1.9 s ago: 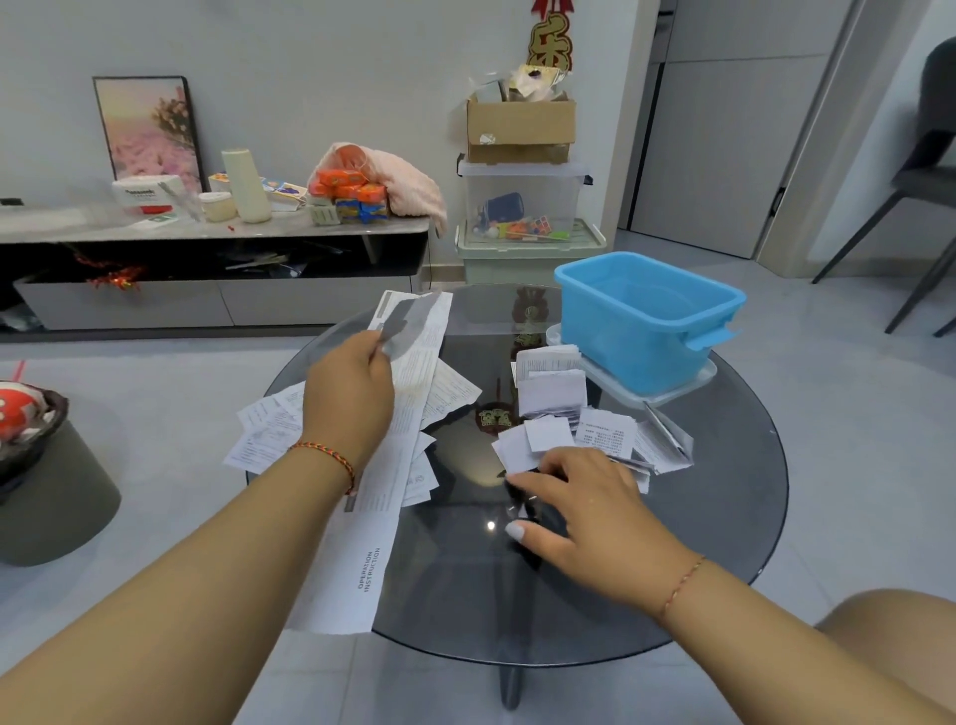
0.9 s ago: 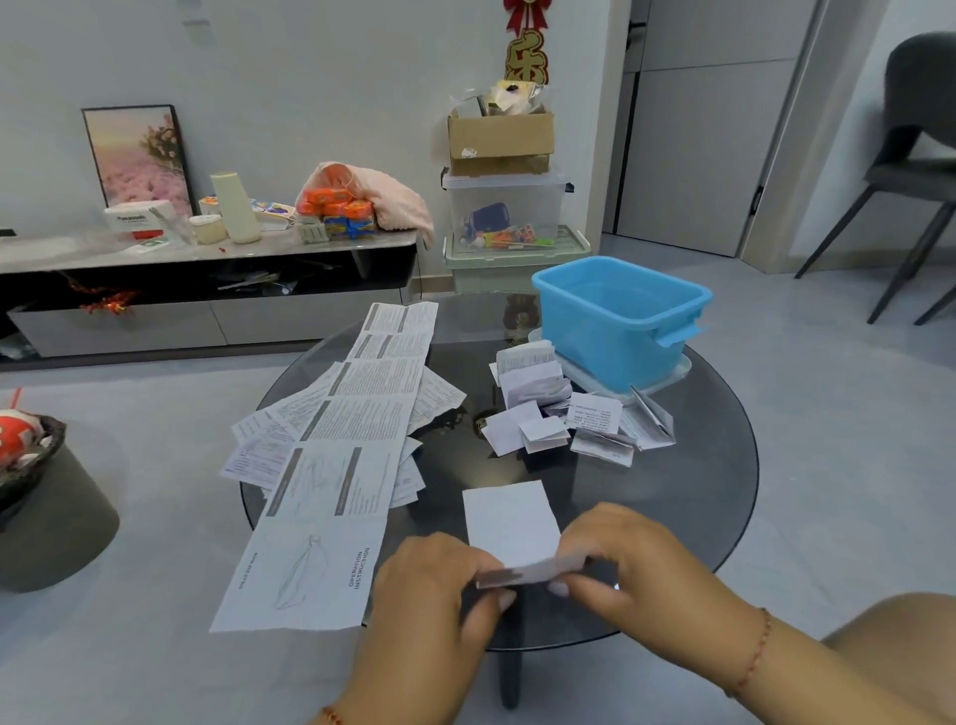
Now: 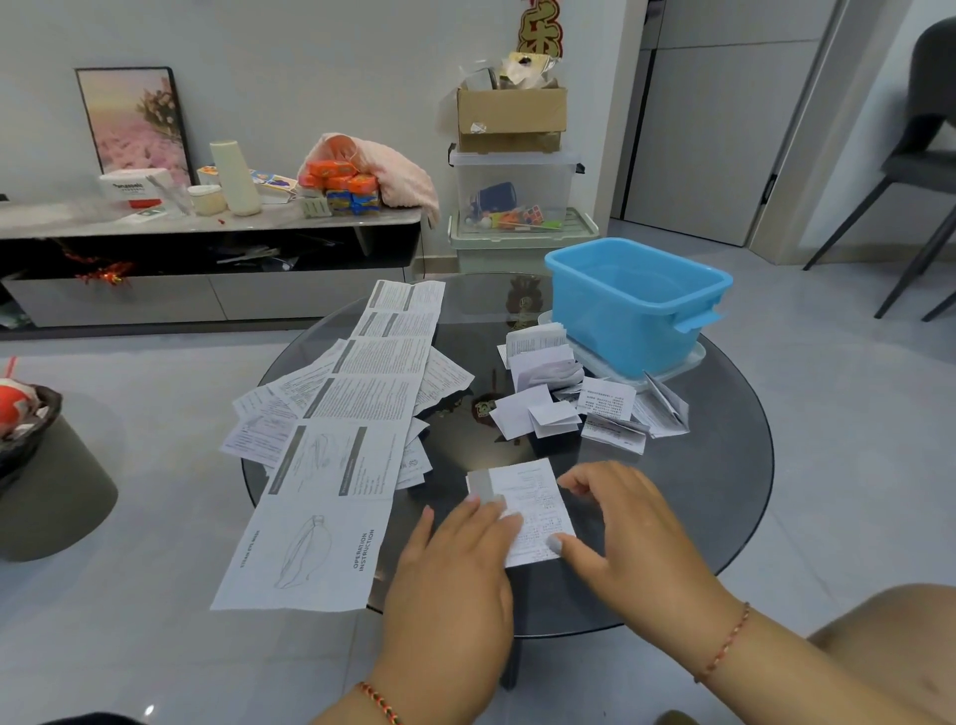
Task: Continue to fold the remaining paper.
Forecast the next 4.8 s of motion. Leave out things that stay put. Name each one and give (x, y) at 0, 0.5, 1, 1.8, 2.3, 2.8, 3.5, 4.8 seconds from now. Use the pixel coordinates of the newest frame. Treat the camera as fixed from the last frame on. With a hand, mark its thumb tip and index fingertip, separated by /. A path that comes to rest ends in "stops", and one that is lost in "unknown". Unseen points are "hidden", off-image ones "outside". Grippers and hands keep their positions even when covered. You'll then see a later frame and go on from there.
small white printed paper slip: (520, 511) (528, 574) (527, 567) (517, 540) (514, 533) (512, 557) (522, 536) (531, 549)
left hand: (499, 572)/(524, 543) (523, 679)/(518, 596) (509, 630)/(508, 575) (503, 524)/(479, 549) (488, 564)/(497, 517) (497, 533)/(476, 466) (492, 499)/(510, 527) (522, 579)/(508, 590)
right hand: (542, 536)/(550, 485) (548, 666)/(529, 592) (563, 589)/(545, 576) (539, 537)/(576, 556) (514, 534)/(512, 473) (508, 561)/(531, 543) (507, 506)/(529, 526) (534, 554)/(582, 573)

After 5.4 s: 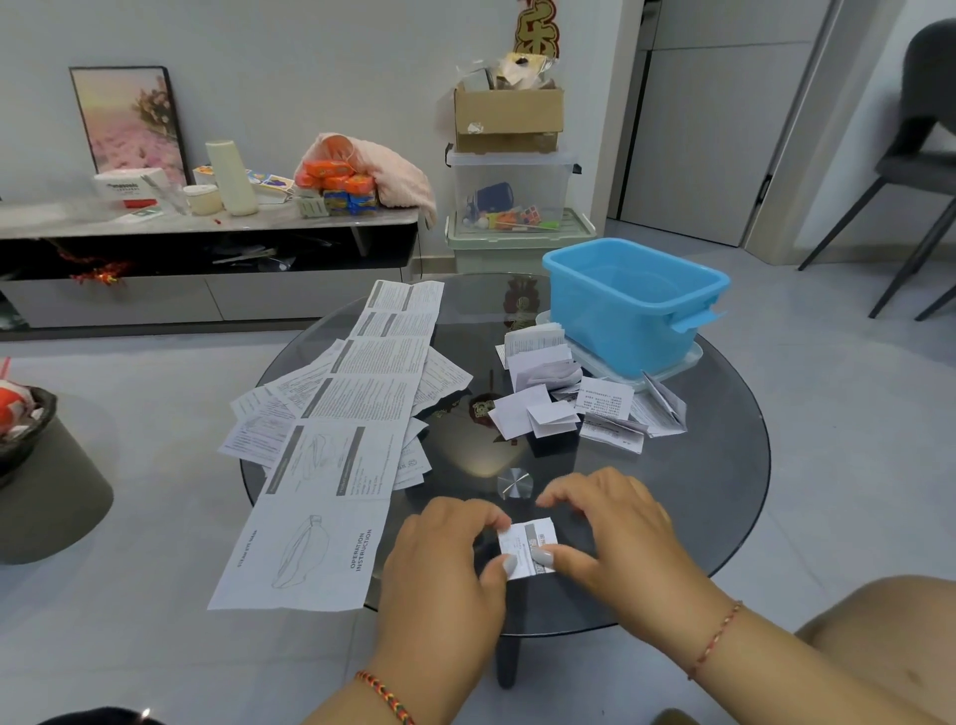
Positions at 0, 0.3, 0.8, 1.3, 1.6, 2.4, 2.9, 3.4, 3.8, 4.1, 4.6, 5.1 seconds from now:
small white printed paper slip: (527, 547) (529, 555) (533, 597) (527, 507) (568, 455) (545, 447) stops
long instruction leaflet with grey bars: (353, 419) (353, 419) (353, 419) (353, 419) (353, 419) (353, 419) (362, 426) (385, 441) (391, 438) (389, 440) (387, 423) (390, 400)
left hand: (521, 541)/(517, 519) (515, 564)/(520, 555) (518, 594)/(512, 600) (499, 479)/(504, 505) (498, 484)/(508, 488) (327, 721)/(369, 543) (280, 636)/(343, 584) (372, 572)/(354, 504) (380, 551)/(388, 510) (403, 571)/(407, 537) (389, 510)/(372, 455) (356, 438)/(315, 397)
right hand: (531, 545)/(528, 504) (525, 585)/(517, 549) (532, 592)/(528, 603) (538, 490)/(546, 505) (583, 435)/(581, 446) (541, 478)/(541, 484) (450, 550)/(432, 486) (465, 518)/(482, 537) (454, 500)/(462, 469) (435, 537)/(436, 489) (457, 494)/(430, 469) (427, 431)/(446, 399)

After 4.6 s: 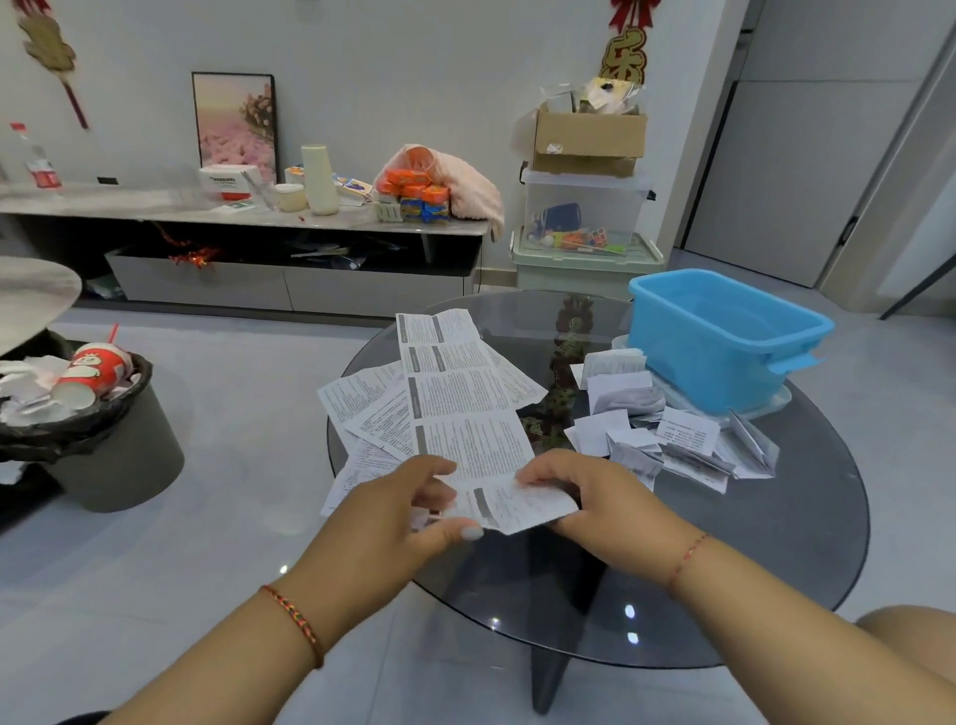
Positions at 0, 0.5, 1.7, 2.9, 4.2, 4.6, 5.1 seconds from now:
long instruction leaflet with grey bars: (469, 428) (467, 405) (461, 383) (461, 363) (516, 515) (507, 487) (503, 478)
left hand: (481, 513)/(463, 457) (442, 439)/(407, 394) (455, 423)/(445, 433) (453, 406)/(446, 393) (487, 635)/(507, 605) (489, 568)/(473, 517) (475, 519)/(451, 468)
right hand: (537, 507)/(512, 479) (507, 441)/(527, 412) (511, 450)/(475, 433) (465, 416)/(465, 381) (589, 605)/(551, 571) (580, 537)/(598, 565) (563, 507)/(565, 472)

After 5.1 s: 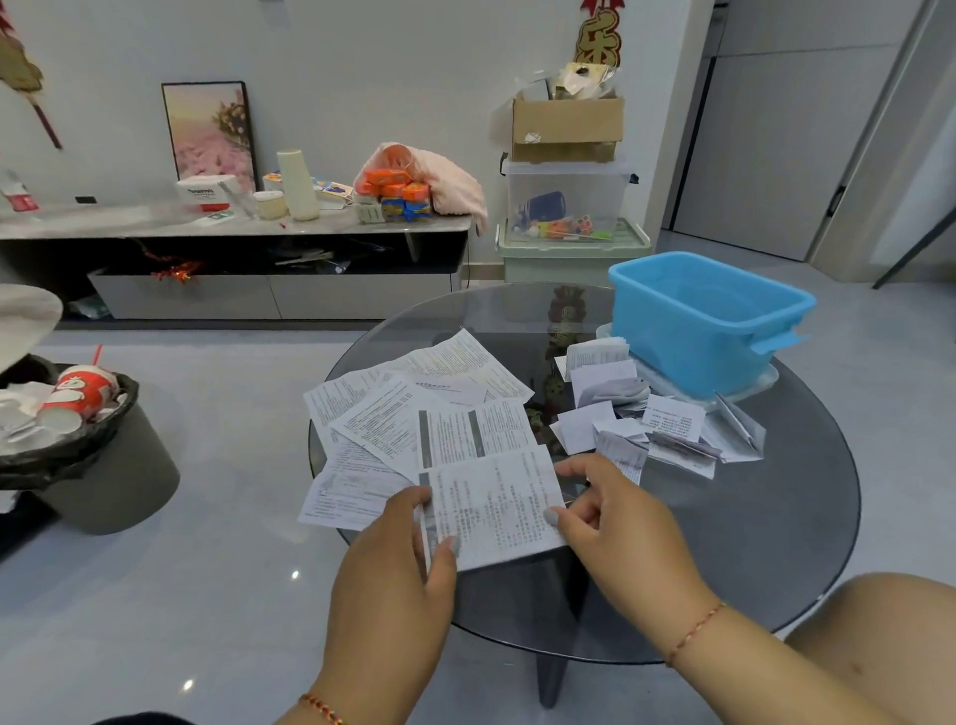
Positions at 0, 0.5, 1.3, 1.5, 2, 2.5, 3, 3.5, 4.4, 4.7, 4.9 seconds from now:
long instruction leaflet with grey bars: (487, 478) (495, 487) (497, 489) (487, 488) (497, 501) (497, 500) (494, 494) (506, 527) (537, 552) stops
left hand: (456, 524)/(430, 474) (463, 554)/(481, 543) (500, 601)/(493, 581) (500, 600)/(498, 588) (502, 627)/(494, 580) (548, 636)/(503, 579) (545, 650)/(500, 579) (463, 614)/(465, 609) (496, 591)/(467, 543) (502, 600)/(486, 540) (490, 623)/(498, 558)
right hand: (546, 504)/(547, 469) (552, 546)/(521, 543) (543, 559)/(537, 531) (492, 485)/(498, 437) (472, 482)/(505, 487) (469, 486)/(501, 478) (553, 633)/(533, 582) (567, 645)/(577, 572) (577, 550)/(594, 476) (568, 546)/(596, 476) (570, 556)/(591, 513)

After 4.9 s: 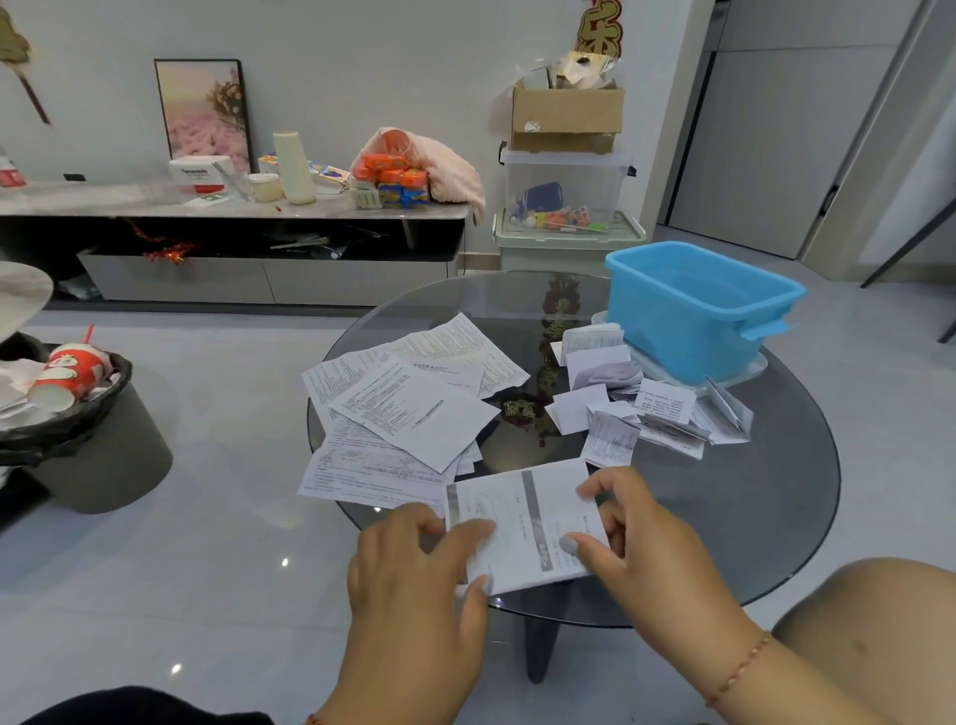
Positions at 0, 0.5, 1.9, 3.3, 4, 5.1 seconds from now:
long instruction leaflet with grey bars: (526, 525) (521, 523) (537, 575) (537, 542) (536, 570) (543, 432)
left hand: (484, 589)/(494, 528) (513, 639)/(501, 556) (500, 591)/(509, 577) (491, 547)/(505, 532) (521, 596)/(516, 588) (513, 402)/(504, 433)
right hand: (562, 527)/(584, 487) (535, 615)/(522, 574) (583, 696)/(564, 562) (561, 537)/(572, 492) (555, 618)/(540, 577) (594, 304)/(583, 284)

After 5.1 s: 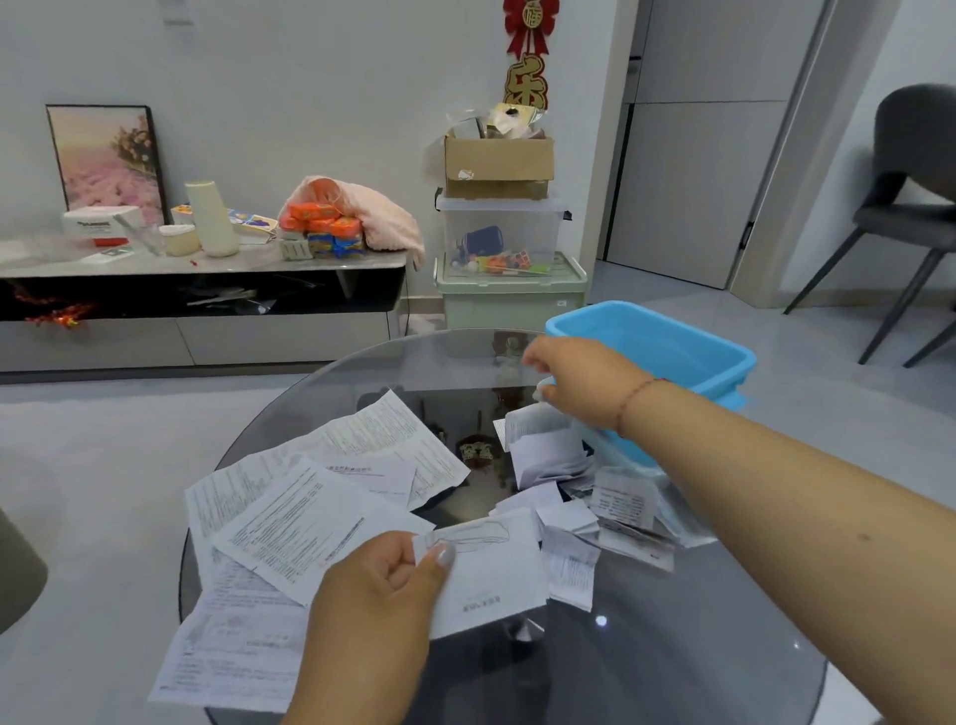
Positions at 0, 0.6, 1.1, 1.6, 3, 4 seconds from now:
long instruction leaflet with grey bars: (482, 573) (477, 550) (467, 543) (467, 563) (423, 551) (444, 592)
folded white paper with dense text: (533, 422) (533, 422) (515, 420) (468, 549) (408, 529) (422, 590)
folded pale lavender paper: (548, 456) (548, 456) (548, 456) hidden (531, 444) (461, 580)
left hand: (443, 535)/(434, 578) (448, 519)/(452, 548) (441, 511)/(440, 551) (418, 509)/(457, 534) (391, 521)/(405, 525) (450, 590)/(449, 565)
right hand: (537, 384)/(523, 359) (521, 415)/(489, 399) (512, 425)/(521, 415) (448, 536)/(463, 518) (531, 457)/(531, 432) (479, 609)/(425, 525)

